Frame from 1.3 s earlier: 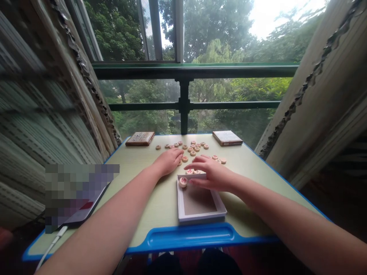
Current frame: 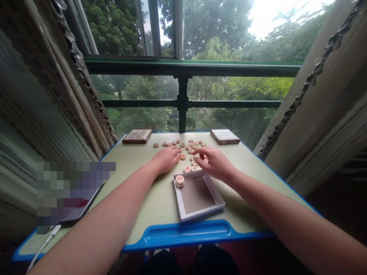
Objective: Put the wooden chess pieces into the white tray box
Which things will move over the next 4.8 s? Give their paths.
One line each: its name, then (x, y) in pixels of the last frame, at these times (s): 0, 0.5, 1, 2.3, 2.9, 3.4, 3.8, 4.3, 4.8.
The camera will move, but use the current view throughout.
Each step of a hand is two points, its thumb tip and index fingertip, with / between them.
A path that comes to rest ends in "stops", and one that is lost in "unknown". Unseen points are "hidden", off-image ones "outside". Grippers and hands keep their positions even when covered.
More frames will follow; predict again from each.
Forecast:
round wooden chess piece with red character: (179, 180) (179, 180) (179, 180) (187, 184) stops
left hand: (181, 154)/(183, 153) (182, 162)/(174, 165) (178, 176)/(170, 177) (180, 178)/(176, 180) (181, 178)/(177, 179) (171, 148)/(171, 152) (173, 150)/(174, 146) (183, 154)/(184, 151) (185, 154)/(185, 149)
right hand: (197, 158)/(193, 156) (205, 164)/(208, 161) (207, 164)/(207, 161) (193, 185)/(188, 182) (192, 188)/(185, 183) (193, 187)/(188, 182) (196, 165)/(192, 166) (223, 154)/(218, 150) (212, 147)/(206, 145)

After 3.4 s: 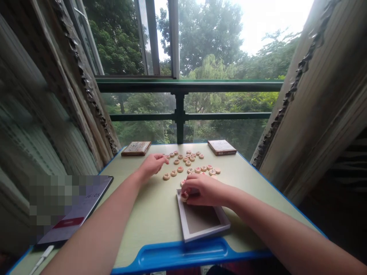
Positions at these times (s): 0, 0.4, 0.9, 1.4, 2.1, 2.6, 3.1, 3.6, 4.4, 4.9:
round wooden chess piece with red character: hidden hidden hidden hidden (214, 171) (215, 177) (214, 171) (199, 206) (194, 217) (192, 214)
left hand: (168, 160)/(168, 165) (170, 162)/(171, 158) (180, 167)/(181, 163) (181, 166)/(182, 161) (183, 167)/(182, 163) (183, 169)/(182, 166) (187, 171)/(184, 168) (186, 173)/(180, 175) (182, 172)/(177, 174) (180, 170)/(174, 175)
right hand: (189, 201)/(184, 196) (191, 178)/(189, 179) (219, 165)/(215, 161) (208, 158)/(203, 156) (220, 174)/(211, 170) (216, 182)/(217, 180) (214, 174)/(213, 168) (204, 207)/(201, 204) (202, 221)/(198, 218) (202, 217)/(196, 218)

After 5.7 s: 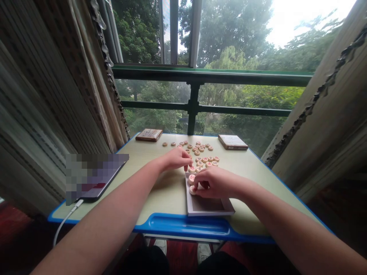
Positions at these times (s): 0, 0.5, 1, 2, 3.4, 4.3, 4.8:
left hand: (192, 162)/(191, 168) (189, 159)/(185, 164) (189, 155)/(183, 162) (188, 155)/(184, 162) (180, 147)/(178, 141) (190, 164)/(197, 163) (195, 155)/(196, 152)
right hand: (198, 191)/(197, 193) (206, 167)/(208, 171) (208, 166)/(219, 170) (217, 159)/(219, 161) (205, 156)/(203, 154) (214, 164)/(207, 161) (217, 151)/(214, 152)

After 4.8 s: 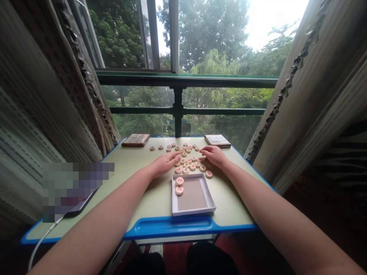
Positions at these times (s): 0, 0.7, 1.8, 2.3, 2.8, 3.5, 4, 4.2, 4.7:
round wooden chess piece with red character: hidden hidden hidden hidden hidden (181, 147) (202, 137) (205, 147) (209, 160)
left hand: (181, 157)/(183, 153) (176, 150)/(178, 154) (153, 147)/(152, 134) (161, 148)/(165, 145) (169, 153)/(172, 155) (167, 152)/(171, 153) (167, 153)/(171, 154) (168, 153)/(171, 154) (164, 152)/(168, 154)
right hand: (202, 150)/(200, 152) (197, 152)/(196, 153) (186, 142)/(182, 140) (191, 143)/(186, 140) (178, 145)/(179, 143) (182, 150)/(179, 148) (200, 139)/(202, 137) (205, 149)/(206, 147) (207, 160)/(207, 160)

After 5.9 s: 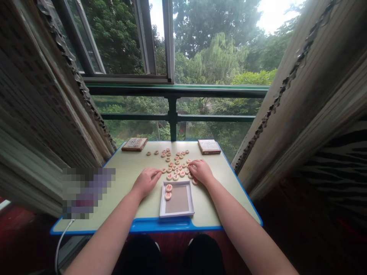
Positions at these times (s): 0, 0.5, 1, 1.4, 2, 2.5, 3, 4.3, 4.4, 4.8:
round wooden chess piece with red character: (190, 166) (188, 167) (179, 196) (174, 193) (167, 194) (167, 193) (169, 190) (169, 195) stops
left hand: (161, 173)/(162, 173) (159, 185)/(159, 179) (158, 185)/(159, 178) (164, 193)/(164, 183) (167, 196)/(168, 187) (168, 197)/(166, 188) (167, 196)/(170, 187) (158, 186)/(162, 186) (159, 187)/(162, 188) (158, 186)/(162, 189)
right hand: (189, 167)/(188, 168) (187, 169)/(186, 168) (179, 194)/(180, 193) (174, 198)/(173, 193) (169, 194)/(166, 189) (168, 197)/(169, 191) (171, 193)/(167, 183) (170, 197)/(168, 197) (169, 197)/(168, 197) (170, 195)/(169, 193)

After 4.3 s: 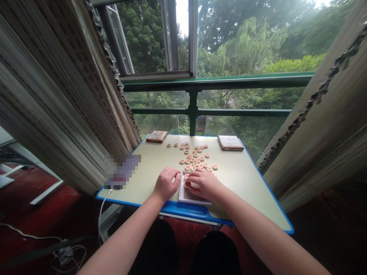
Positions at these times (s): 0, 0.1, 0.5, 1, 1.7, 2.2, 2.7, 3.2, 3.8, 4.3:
right hand: (189, 185)/(187, 185) (188, 185)/(187, 185) (189, 183)/(188, 182) (190, 177)/(188, 178) (192, 176)/(189, 177) (195, 184)/(194, 184) (217, 164)/(215, 163) (217, 167)/(215, 165) (212, 165)/(216, 164) (205, 171)/(208, 169)

